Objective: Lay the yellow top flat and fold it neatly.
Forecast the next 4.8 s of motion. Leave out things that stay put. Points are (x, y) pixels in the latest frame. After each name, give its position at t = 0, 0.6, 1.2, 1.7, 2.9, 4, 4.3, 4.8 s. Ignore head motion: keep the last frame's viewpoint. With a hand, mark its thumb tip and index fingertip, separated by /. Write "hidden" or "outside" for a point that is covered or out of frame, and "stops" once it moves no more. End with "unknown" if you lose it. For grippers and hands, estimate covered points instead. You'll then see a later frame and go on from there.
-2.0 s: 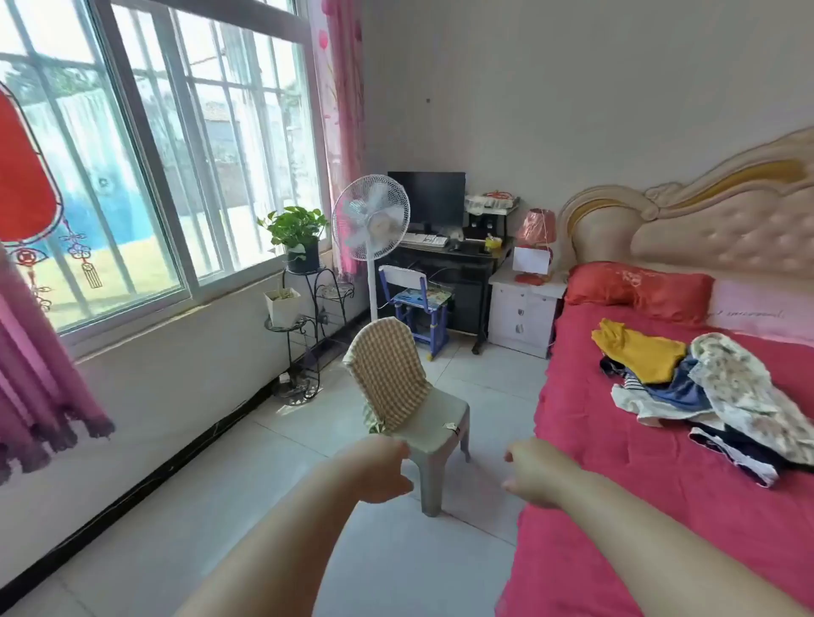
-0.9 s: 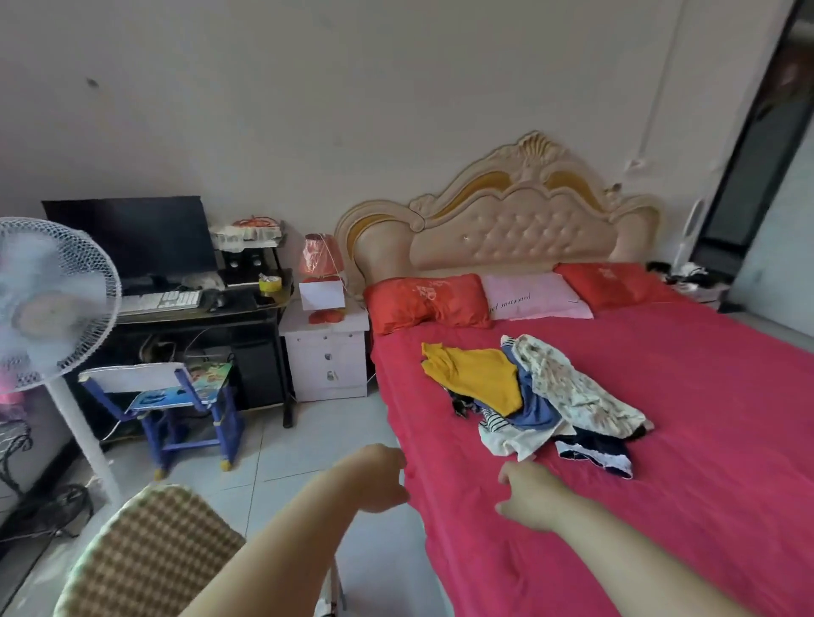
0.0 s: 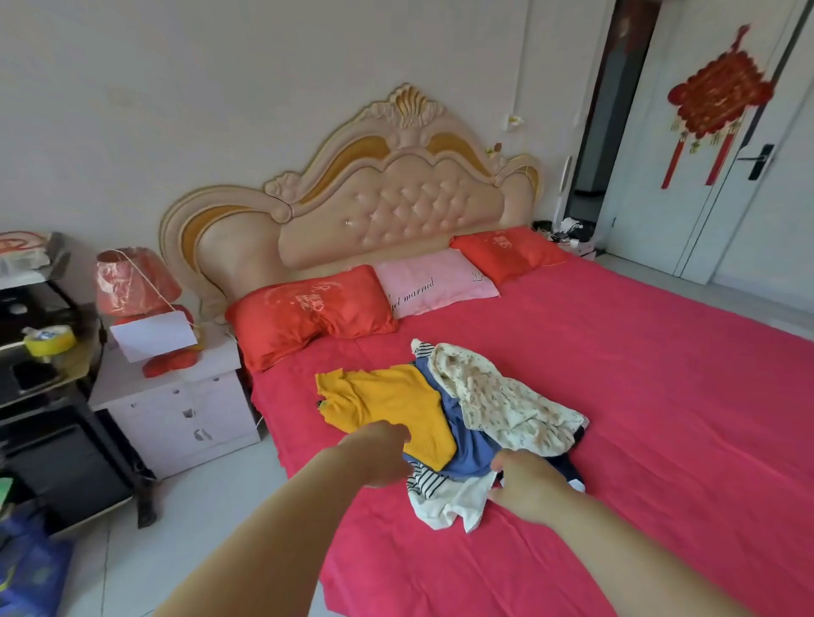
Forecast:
yellow ribbed top: (385, 406) (385, 406) (385, 406) (385, 406) (474, 382) (422, 301) (419, 312) (602, 320)
blue garment: (466, 441) (466, 441) (466, 441) (466, 441) (501, 369) (459, 328) (443, 344) (443, 344)
left hand: (414, 461)/(408, 428) (419, 396)/(423, 380) (411, 406)/(418, 395) (410, 422)/(417, 405) (493, 312)/(506, 308) (455, 180)/(445, 188) (461, 203)/(453, 205) (493, 257)/(499, 254)
right hand: (490, 483)/(495, 466) (465, 427)/(471, 422) (433, 423)/(447, 412) (438, 417)/(432, 421) (538, 284)/(524, 264) (475, 249)/(479, 228) (465, 207)/(460, 203) (631, 157)/(612, 152)

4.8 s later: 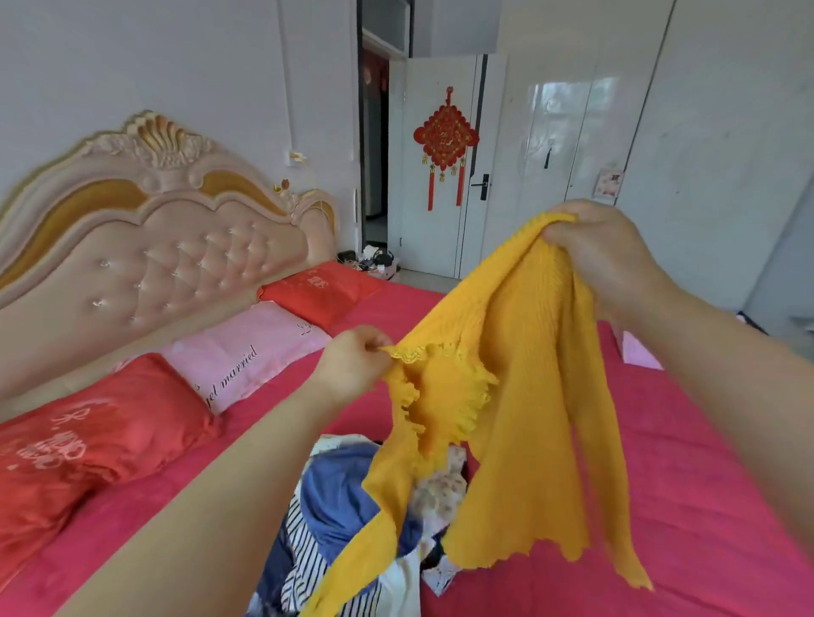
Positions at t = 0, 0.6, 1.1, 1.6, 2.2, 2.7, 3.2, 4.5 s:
yellow ribbed top: (515, 394) (676, 587) outside outside (684, 598) outside outside outside
left hand: (387, 358)/(396, 356) (702, 342)/(733, 338) (714, 474)/(649, 417) (635, 424)/(662, 435) (592, 394)/(564, 416) (601, 419)/(576, 443) (593, 470)/(571, 482) outside
right hand: (542, 232)/(529, 229) (709, 456)/(705, 454) (809, 298)/(801, 336) outside outside outside (773, 564)/(797, 592) outside

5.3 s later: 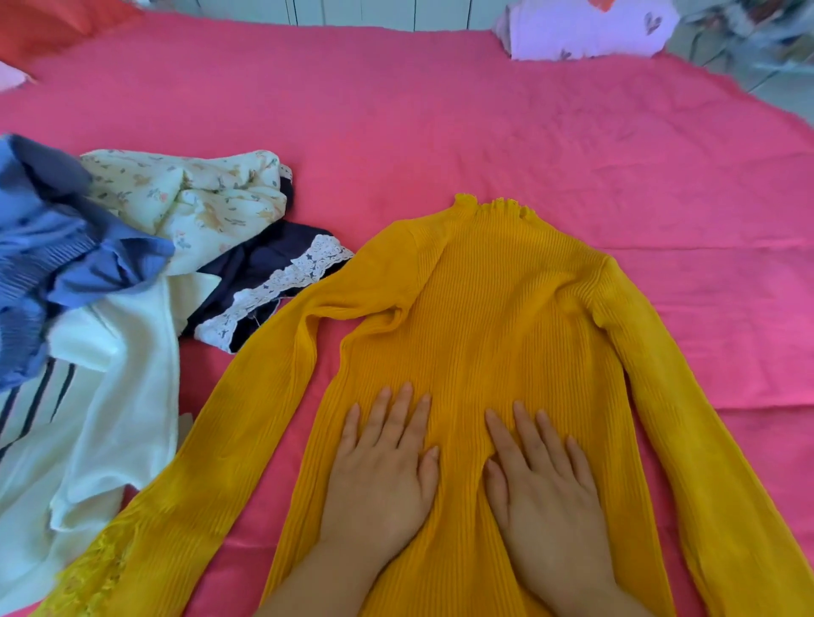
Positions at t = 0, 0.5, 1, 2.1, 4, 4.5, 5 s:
yellow ribbed top: (473, 401) (472, 409) (490, 428) (477, 454) (502, 583) outside (465, 586)
left hand: (431, 449)/(418, 409) (437, 452)/(422, 405) (390, 555)/(386, 482) (330, 581)/(364, 516) outside/(463, 516) unknown
right hand: (491, 462)/(496, 430) (491, 464)/(494, 424) (519, 586)/(515, 509) outside/(546, 550) outside outside/(294, 568) (577, 529)/(579, 450)

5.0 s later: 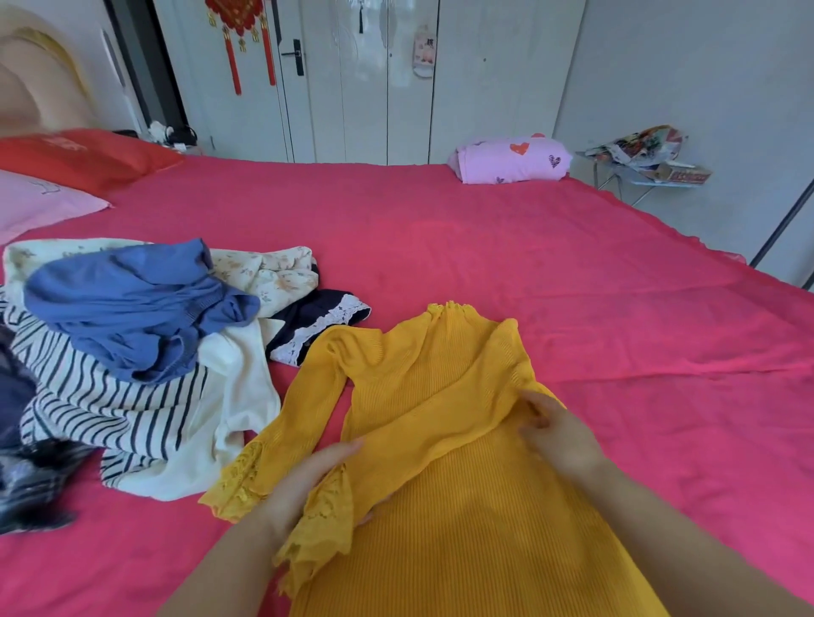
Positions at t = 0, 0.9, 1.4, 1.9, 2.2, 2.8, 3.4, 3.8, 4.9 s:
yellow ribbed top: (458, 464) (457, 471) (460, 475) (456, 448) (458, 438) (461, 455) (447, 474) (444, 493) (473, 427)
left hand: (353, 463)/(350, 455) (363, 489)/(404, 460) (428, 557)/(432, 495) (454, 469)/(450, 462) (458, 474)/(459, 447) (439, 456)/(427, 407) (248, 456)/(245, 463) (459, 419)/(461, 391) (410, 417)/(390, 370)
right hand: (517, 429)/(515, 392) (502, 414)/(499, 382) (474, 483)/(464, 447) (532, 370)/(508, 358) (531, 342)/(530, 342) (475, 395)/(478, 366) (416, 459)/(422, 427) (408, 354)/(393, 405) (383, 355)/(393, 332)

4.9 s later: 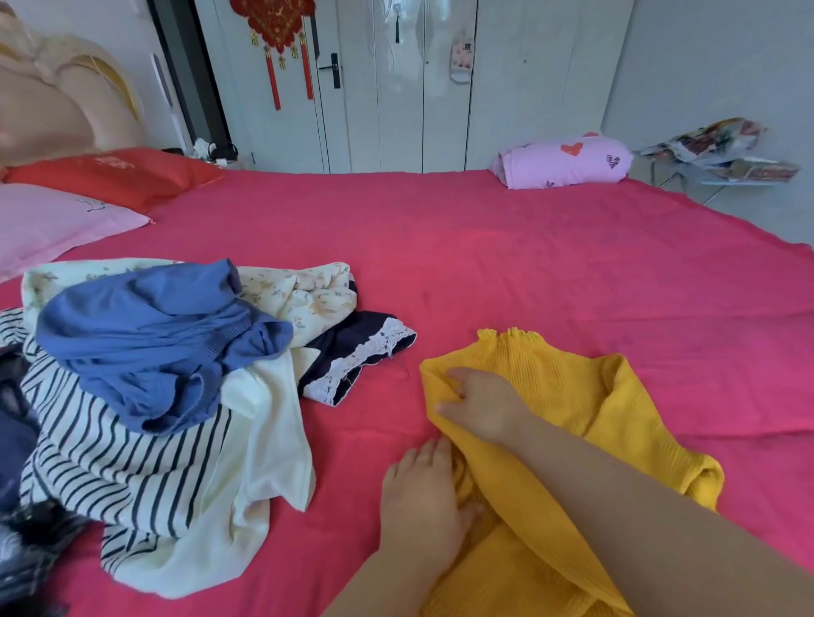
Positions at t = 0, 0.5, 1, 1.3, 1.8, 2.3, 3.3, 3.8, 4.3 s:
yellow ribbed top: (560, 502) (534, 506) (536, 526) (547, 544) (568, 610) outside outside (547, 505) (531, 479)
left hand: (474, 483)/(446, 418) (386, 456)/(389, 399) (384, 434)/(397, 427) (485, 482)/(481, 434) outside/(505, 564) outside outside/(482, 559) (490, 437)/(471, 388) (466, 395)/(450, 365)
right hand: (438, 399)/(447, 368) (508, 390)/(501, 374) (508, 527)/(503, 495) (529, 526)/(509, 478) outside/(631, 596) outside outside (604, 438)/(609, 393) (606, 399)/(605, 370)

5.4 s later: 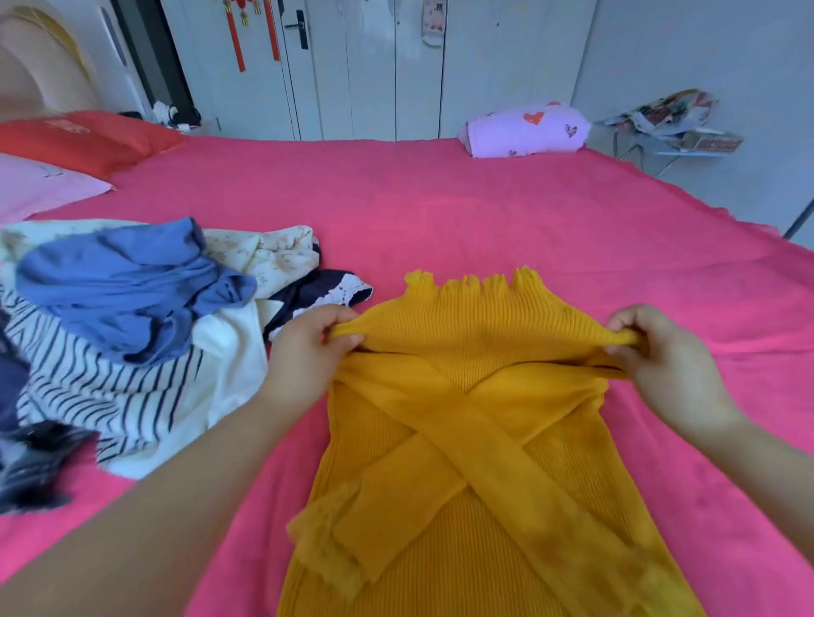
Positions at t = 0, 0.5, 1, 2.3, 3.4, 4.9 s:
yellow ribbed top: (473, 439) (485, 552) (488, 564) (471, 539) (398, 525) (391, 547)
left hand: (357, 336)/(367, 327) outside/(367, 565) (388, 610)/(439, 577) (536, 561)/(505, 483) (327, 515)/(320, 439) (371, 453)/(353, 405)
right hand: (607, 352)/(605, 334) outside/(637, 599) outside/(563, 603) (621, 543)/(650, 485) (366, 604)/(354, 561) (387, 448)/(388, 404)

